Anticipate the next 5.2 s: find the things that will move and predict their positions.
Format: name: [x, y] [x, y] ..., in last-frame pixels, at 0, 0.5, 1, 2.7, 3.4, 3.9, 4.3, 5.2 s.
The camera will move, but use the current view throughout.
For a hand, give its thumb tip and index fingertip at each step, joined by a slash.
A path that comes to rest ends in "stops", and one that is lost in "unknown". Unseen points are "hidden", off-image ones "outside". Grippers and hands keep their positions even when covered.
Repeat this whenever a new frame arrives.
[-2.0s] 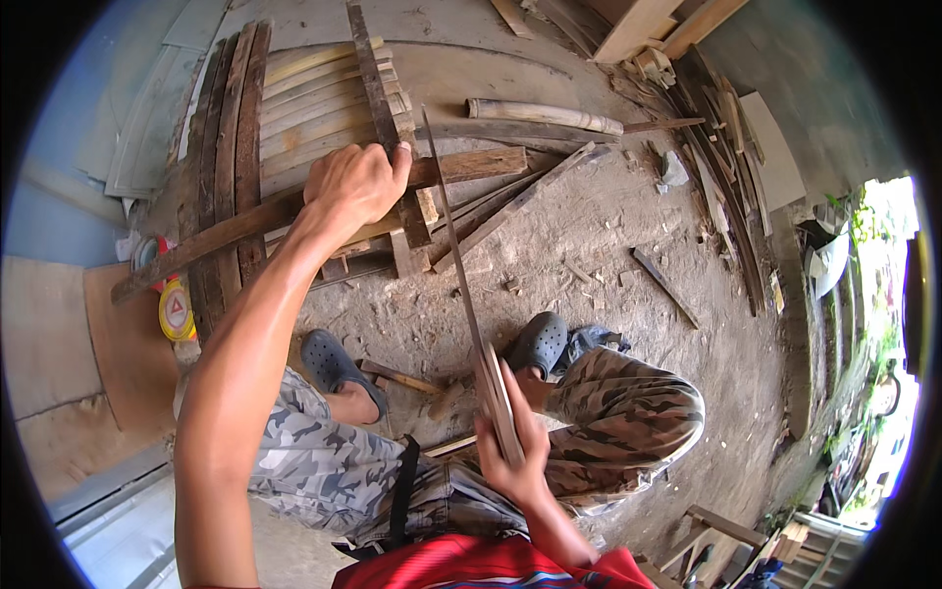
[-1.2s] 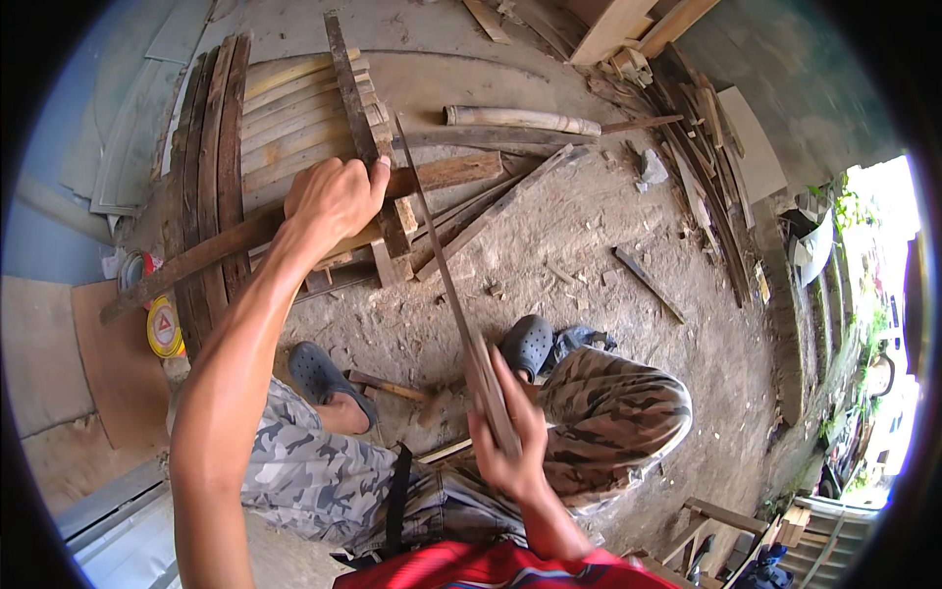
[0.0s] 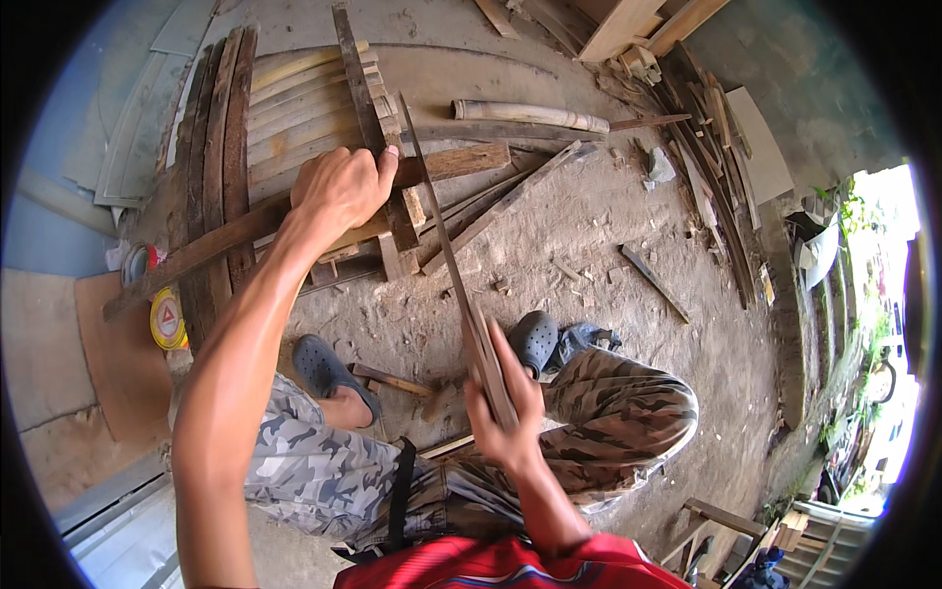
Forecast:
hand saw with wooden handle: [458, 287] [449, 234] [426, 175] [475, 317] [478, 318] [457, 302] [429, 186] [457, 313]
dark wooden plank with nail holes: [290, 208] [312, 225] [292, 207] [290, 190] [286, 204] [280, 194] stops
left hand: [394, 153]/[359, 207] [405, 176]/[375, 217] [396, 141]/[355, 189] [394, 128]/[353, 177] [393, 143]/[351, 194] [385, 138]/[344, 183] [392, 132]/[352, 178] [394, 135]/[348, 182]
right hand: [476, 387]/[495, 322] [449, 323]/[480, 261] [442, 244]/[457, 185] [504, 418]/[522, 352] [505, 415]/[521, 347] [479, 390]/[497, 320] [440, 260]/[457, 202] [481, 417]/[501, 357]

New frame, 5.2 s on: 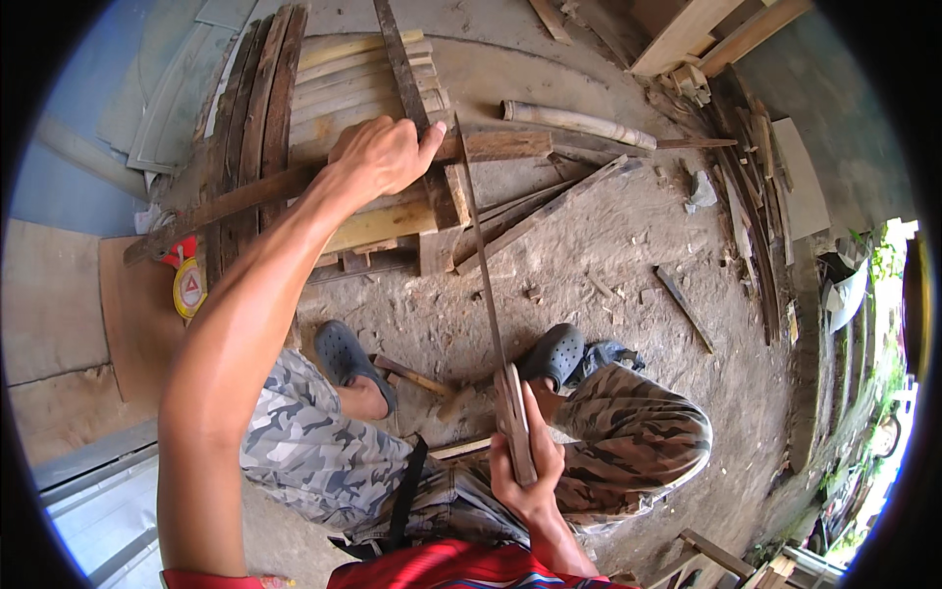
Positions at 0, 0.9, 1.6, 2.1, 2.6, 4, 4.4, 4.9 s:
hand saw with wooden handle: [492, 321] [475, 195] [478, 280] [480, 225] [518, 291] [484, 196] [484, 309] [489, 335]
right hand: [501, 428]/[531, 371] [472, 284]/[504, 223] [488, 375]/[517, 314] [476, 321]/[507, 255] [536, 403]/[559, 335] [485, 286]/[518, 222] [487, 420]/[520, 356] [496, 440]/[523, 376]

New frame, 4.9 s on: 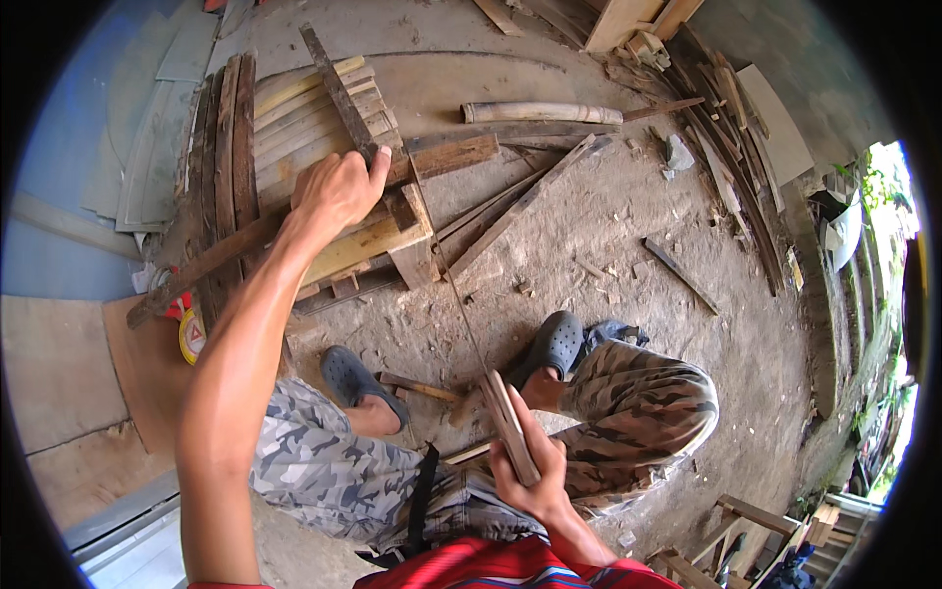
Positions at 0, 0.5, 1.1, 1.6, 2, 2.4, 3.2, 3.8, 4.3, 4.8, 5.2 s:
hand saw with wooden handle: [469, 336] [460, 319] [463, 315] [477, 233] [553, 261] [544, 246] [523, 256] [472, 281] [457, 261] [455, 278] [484, 301]
dark wooden plank with nail holes: [299, 215] [297, 215] [289, 220] [278, 226] [273, 227] [272, 231] [272, 253] stops
left hand: [387, 151]/[351, 200] [391, 146]/[355, 198] [393, 148]/[357, 201] [391, 154]/[350, 196] [378, 164]/[359, 151] [374, 192]/[344, 181] [398, 178]/[361, 158] [394, 175]/[363, 155] [390, 176]/[360, 151] [388, 172]/[358, 150] [391, 163]/[364, 155]
right hand: [493, 436]/[508, 370] [483, 411]/[498, 347] [483, 403]/[499, 341] [472, 329]/[493, 260] [511, 358]/[534, 300] [506, 354]/[530, 297] [510, 373]/[530, 315] [496, 413]/[511, 341] [490, 389]/[500, 314] [492, 399]/[501, 321] [505, 404]/[521, 332]

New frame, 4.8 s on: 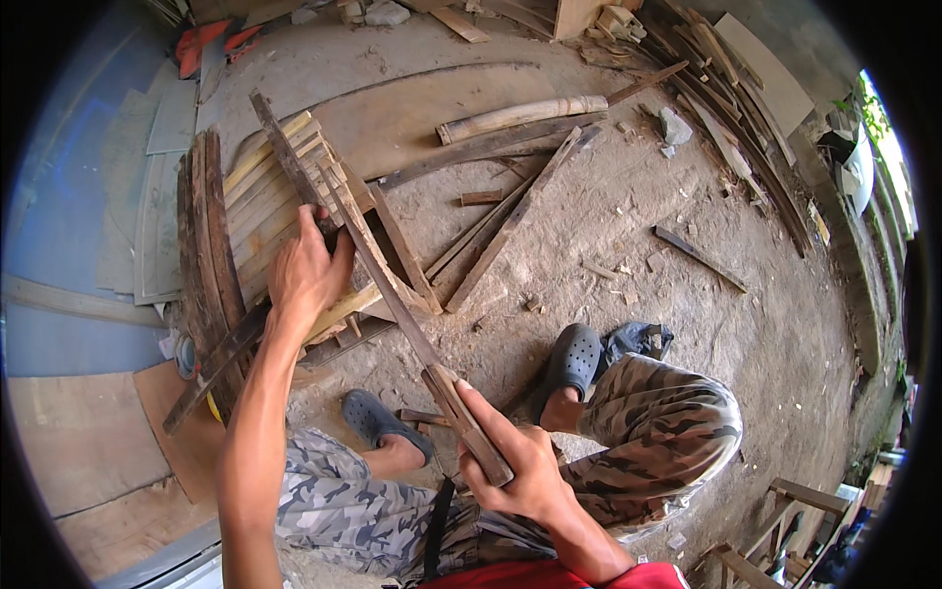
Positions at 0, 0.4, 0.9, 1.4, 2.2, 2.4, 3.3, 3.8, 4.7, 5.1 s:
hand saw with wooden handle: [412, 333] [441, 356] [466, 336] [449, 336] [460, 337] [500, 347] [515, 356] [496, 363] stops
dark wooden plank with nail holes: [255, 324] [255, 321] [261, 316] [252, 326] [249, 329] [249, 330] [255, 334] [246, 350] [249, 237] [262, 157]
left hand: [345, 228]/[315, 210] [344, 219]/[322, 214] [369, 221]/[348, 226] [376, 219]/[349, 227] [319, 206]/[335, 227] [315, 282]/[291, 258] [333, 308]/[316, 271] [343, 320]/[332, 277] [284, 317]/[259, 297] [298, 322]/[241, 305]
right hand: [468, 448]/[461, 371] [486, 449]/[490, 377] [516, 430]/[522, 364] [493, 413]/[505, 351] [496, 385]/[514, 337] [507, 375]/[529, 338] [492, 399]/[499, 359] [509, 305]/[509, 292] [400, 268]/[414, 239] [367, 253]/[412, 221]

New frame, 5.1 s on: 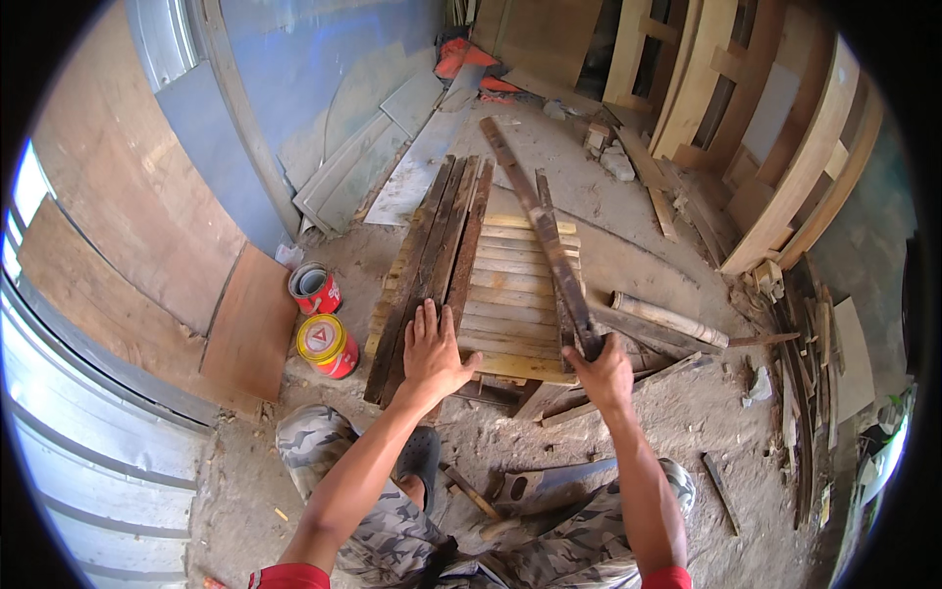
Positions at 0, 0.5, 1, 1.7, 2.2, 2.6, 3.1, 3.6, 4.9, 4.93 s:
dark wooden plank with nail holes: [545, 233] [518, 224] [626, 178] [441, 207] [561, 231] [581, 233] [596, 254] [614, 269] [592, 325] [591, 326]
thin dark wooden strip: [559, 280] [559, 280] [559, 280] [425, 288] [395, 285] [414, 262] [419, 281] stops
reddish-brown wooden slat: [462, 272] [464, 273] [498, 290] [519, 313] [519, 313] [519, 313] [518, 311] [528, 311] [551, 341] [550, 342]
weathered brown wooden slat: [445, 269] [446, 270] [483, 291] [503, 316] [503, 316] [503, 316] [507, 316] [527, 313] [530, 338] [528, 339]
left hand: [472, 353]/[440, 304] [456, 345]/[444, 302] [504, 369]/[489, 320] [460, 300]/[452, 303] [414, 290]/[402, 287] [409, 295]/[392, 285] [514, 345]/[470, 305] [526, 363]/[486, 318] [473, 377]/[484, 379] [472, 380]/[483, 382]
right hand: [565, 351]/[600, 352] [564, 349]/[585, 344] [586, 343]/[601, 337] [492, 380]/[519, 373] [545, 351]/[562, 357] [557, 345]/[571, 357] [586, 347]/[600, 362] [603, 361]/[620, 378] [540, 414]/[555, 404] [540, 414]/[554, 404]

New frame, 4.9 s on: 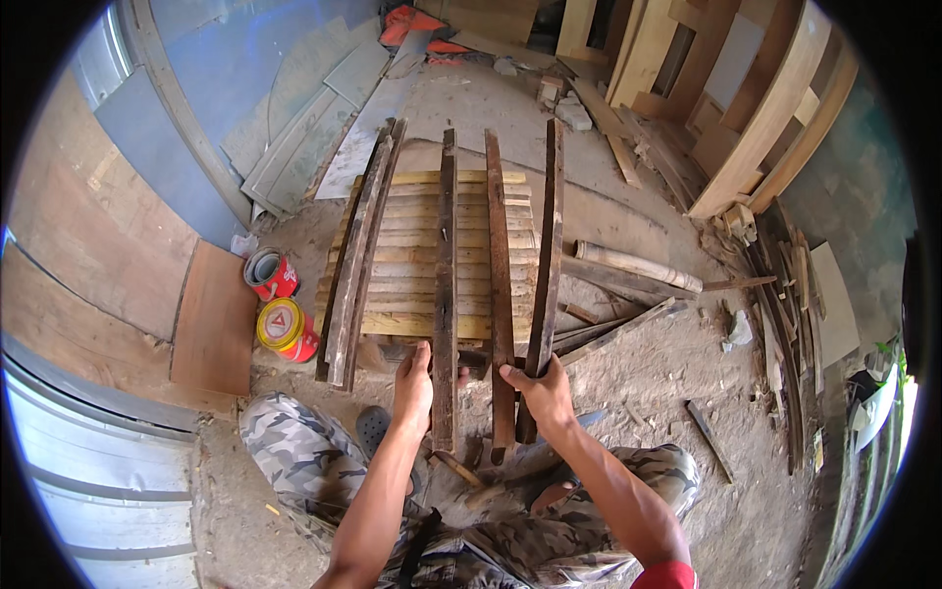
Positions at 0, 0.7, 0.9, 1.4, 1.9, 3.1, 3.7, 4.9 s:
dark wooden plank with nail holes: [549, 272] [567, 265] [566, 266] [561, 271] [551, 268] [517, 310] [492, 261] [530, 310]
reddish-brown wooden slat: [500, 292] [519, 277] stops
weathered brown wooden slat: [446, 287] [445, 280] [433, 273] [438, 271] [424, 268] [377, 252] [408, 262] [322, 277]
left hand: [429, 341]/[442, 342] [453, 352]/[439, 346] [451, 358]/[423, 332] [455, 344]/[458, 351] [442, 334]/[446, 342] [391, 303]/[429, 338] [411, 316]/[429, 338] [412, 332]/[415, 338]
right hand: [504, 370]/[519, 358] [519, 361]/[533, 351] [522, 364]/[535, 354] [518, 363]/[530, 351] [526, 355]/[543, 357] [621, 336]/[628, 299] [566, 329]/[568, 305] [589, 339]/[602, 311]

